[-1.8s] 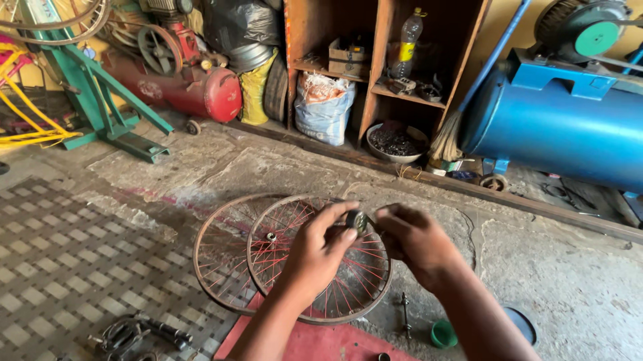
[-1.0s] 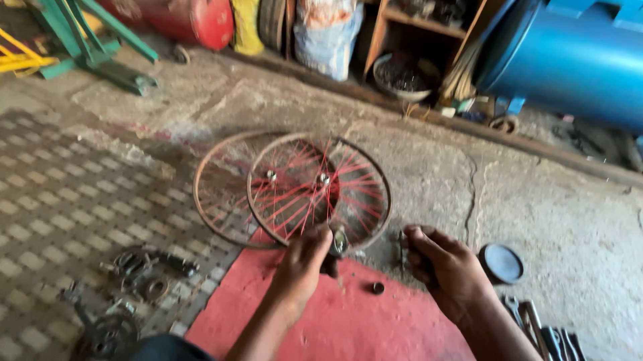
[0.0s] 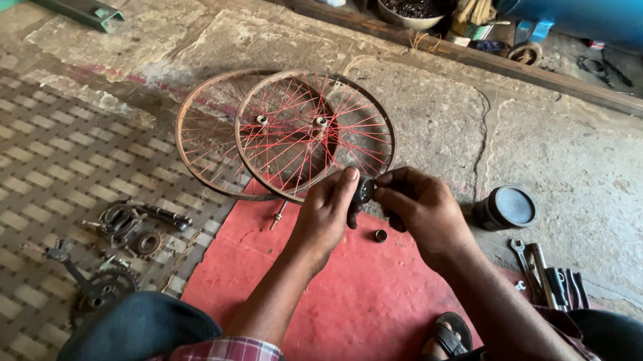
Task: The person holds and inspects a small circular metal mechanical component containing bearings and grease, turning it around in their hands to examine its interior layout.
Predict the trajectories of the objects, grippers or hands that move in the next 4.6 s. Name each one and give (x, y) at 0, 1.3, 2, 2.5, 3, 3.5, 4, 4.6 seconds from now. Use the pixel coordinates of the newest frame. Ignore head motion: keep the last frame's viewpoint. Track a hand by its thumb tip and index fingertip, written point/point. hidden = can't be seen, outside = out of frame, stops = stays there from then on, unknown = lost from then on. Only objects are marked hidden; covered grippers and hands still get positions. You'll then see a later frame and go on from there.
small circular metal bearing cup: (366, 191) (360, 180) (366, 184) (359, 184) (354, 181) (355, 184) (359, 188) (357, 170)
left hand: (352, 170)/(356, 203) (354, 164)/(353, 188) (362, 172)/(366, 196) (351, 165)/(352, 195) (345, 164)/(349, 193) (342, 165)/(344, 193) (347, 171)/(353, 194) (350, 163)/(356, 181)
right hand: (377, 190)/(377, 190) (381, 182)/(372, 176) (379, 183)/(379, 182) (410, 172)/(401, 160) (409, 165)/(392, 158) (384, 172)/(376, 178) (372, 190)/(373, 183) (407, 168)/(394, 152)

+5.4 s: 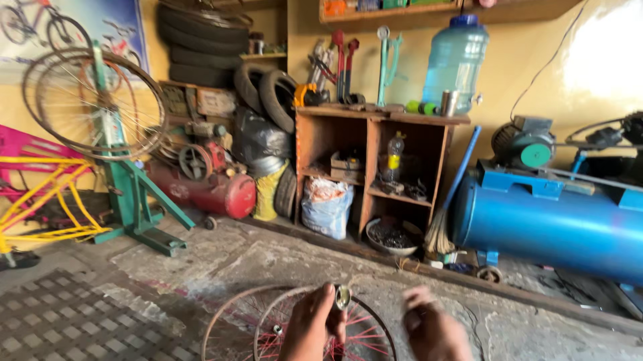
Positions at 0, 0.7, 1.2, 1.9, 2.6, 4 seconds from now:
small circular metal bearing cup: (343, 297) (315, 223) (305, 217) (308, 223) (298, 220) (301, 227)
left hand: (331, 287)/(342, 305) (300, 213)/(316, 220) (294, 208)/(302, 221) (294, 214)/(308, 226) (282, 210)/(292, 230) (288, 212)/(296, 237)
right hand: (426, 295)/(419, 288) (363, 266)/(359, 267) (362, 209)/(350, 207) (319, 225)/(321, 222) (317, 237)/(307, 224) (386, 223)/(379, 213)

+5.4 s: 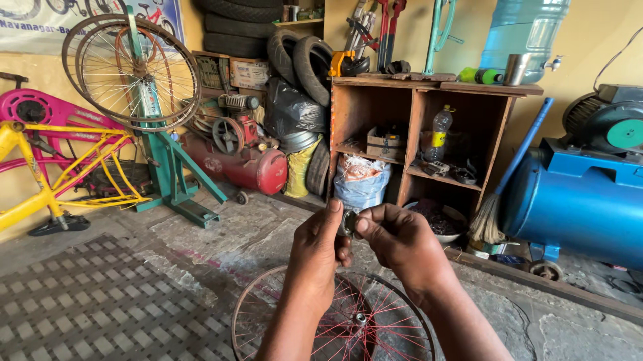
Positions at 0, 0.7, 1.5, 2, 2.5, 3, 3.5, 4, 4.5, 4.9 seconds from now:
small circular metal bearing cup: (351, 223) (354, 224) (334, 219) (340, 221) (339, 216) (340, 209) (346, 206) (343, 209) (357, 215) (363, 211)
left hand: (336, 203)/(346, 226) (345, 207)/(350, 231) (310, 197)/(335, 222) (321, 197)/(342, 228) (316, 197)/(339, 226) (320, 199)/(342, 207) (329, 206)/(342, 194) (321, 202)/(348, 192) (337, 203)/(358, 201) (361, 228)/(369, 192)
right hand: (359, 223)/(358, 228) (374, 228)/(375, 213) (355, 241)/(339, 225) (366, 232)/(356, 221) (365, 228)/(348, 216) (361, 239)/(346, 218) (363, 233)/(351, 201) (381, 226)/(377, 210) (379, 219)/(388, 200) (385, 215)/(392, 195)

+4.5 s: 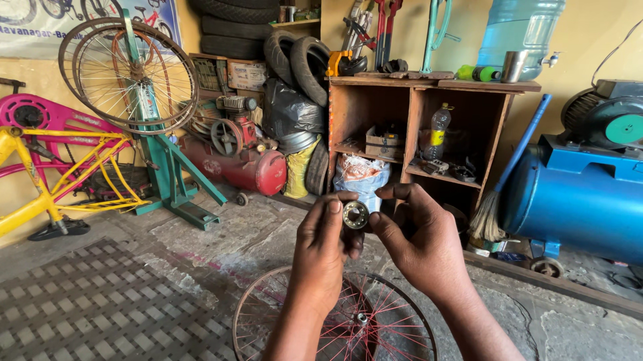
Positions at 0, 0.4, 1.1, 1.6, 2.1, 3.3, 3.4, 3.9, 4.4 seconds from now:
left hand: (334, 202)/(356, 200) (359, 227)/(366, 191) (354, 226)/(365, 189) (354, 227)/(362, 189) (354, 228)/(366, 193) (347, 211)/(364, 190) (348, 210)/(362, 188) (356, 217)/(359, 190) (355, 217)/(360, 192)
right hand: (377, 218)/(386, 199) (383, 214)/(390, 194) (379, 214)/(388, 192) (379, 221)/(373, 197) (377, 228)/(363, 207) (381, 220)/(391, 189) (381, 219)/(391, 188) (385, 218)/(392, 194) (390, 213)/(380, 198)

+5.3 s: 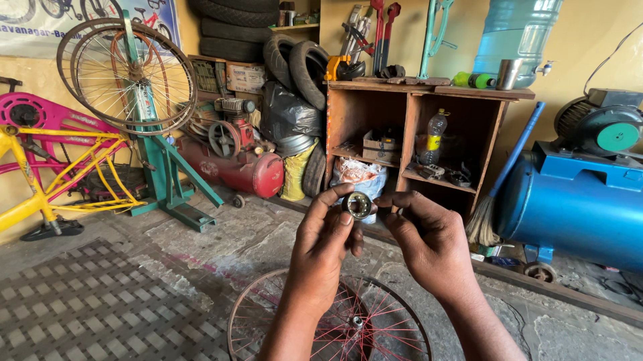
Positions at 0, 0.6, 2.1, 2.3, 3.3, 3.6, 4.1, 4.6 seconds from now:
left hand: (349, 215)/(352, 189) (351, 215)/(348, 190) (351, 217)/(340, 191) (352, 217)/(340, 193) (357, 223)/(342, 194) (356, 222)/(343, 196) (365, 227)/(352, 199) (362, 228)/(352, 193)
right hand: (391, 216)/(381, 205) (388, 217)/(379, 207) (384, 223)/(372, 213) (385, 224)/(372, 212) (376, 229)/(366, 214) (377, 229)/(361, 215) (492, 220)/(491, 205) (494, 230)/(490, 226)

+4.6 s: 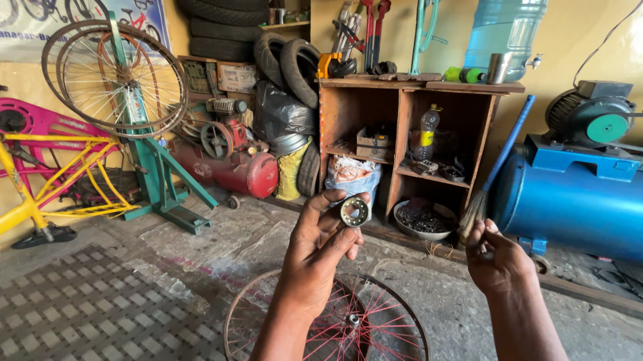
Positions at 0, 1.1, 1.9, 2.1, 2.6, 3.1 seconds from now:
small circular metal bearing cup: (354, 212) (341, 208) (340, 207) (341, 207) (340, 207) (352, 213)
left hand: (356, 232)/(345, 196) (353, 221)/(330, 196) (347, 221)/(329, 193) (349, 221)/(329, 194) (349, 221)/(331, 193) (345, 232)/(339, 196)
right hand: (492, 227)/(488, 224) (376, 210)/(376, 205) (363, 228)/(347, 213) (370, 225)/(355, 209) (377, 216)/(365, 200) (353, 237)/(370, 191)

